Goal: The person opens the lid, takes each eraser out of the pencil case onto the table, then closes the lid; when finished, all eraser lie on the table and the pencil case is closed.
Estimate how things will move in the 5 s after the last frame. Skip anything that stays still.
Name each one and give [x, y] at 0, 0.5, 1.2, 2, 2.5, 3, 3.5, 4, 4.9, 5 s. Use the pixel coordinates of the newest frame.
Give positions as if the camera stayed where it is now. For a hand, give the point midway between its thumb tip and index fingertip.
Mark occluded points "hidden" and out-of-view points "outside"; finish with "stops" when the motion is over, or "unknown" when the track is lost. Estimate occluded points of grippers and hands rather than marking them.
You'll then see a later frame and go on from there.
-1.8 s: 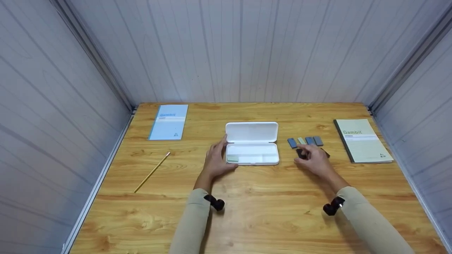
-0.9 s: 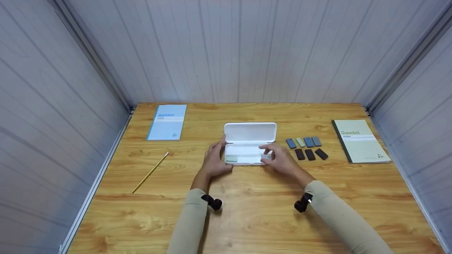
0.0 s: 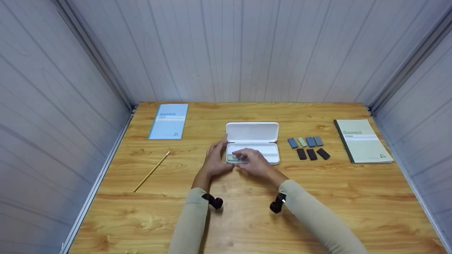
pale green eraser: [232, 158] [232, 158] [232, 159] [232, 160] [233, 160] [234, 160] [239, 156] [245, 154] [263, 152] [266, 152]
right hand: [233, 158] [231, 161] [232, 159] [228, 162] [230, 161] [230, 163] [236, 156] [241, 154] [259, 152] [262, 151]

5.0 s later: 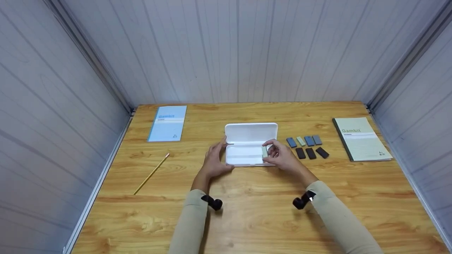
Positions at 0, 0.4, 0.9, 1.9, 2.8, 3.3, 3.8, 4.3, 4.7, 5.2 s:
pale green eraser: [265, 152] [275, 151] [287, 150] [288, 154] [288, 155] [288, 155] [288, 155] hidden hidden hidden
right hand: [261, 151] [271, 150] [283, 150] [287, 151] [281, 133] [273, 126] [273, 129] [271, 140] [268, 147] [266, 152]

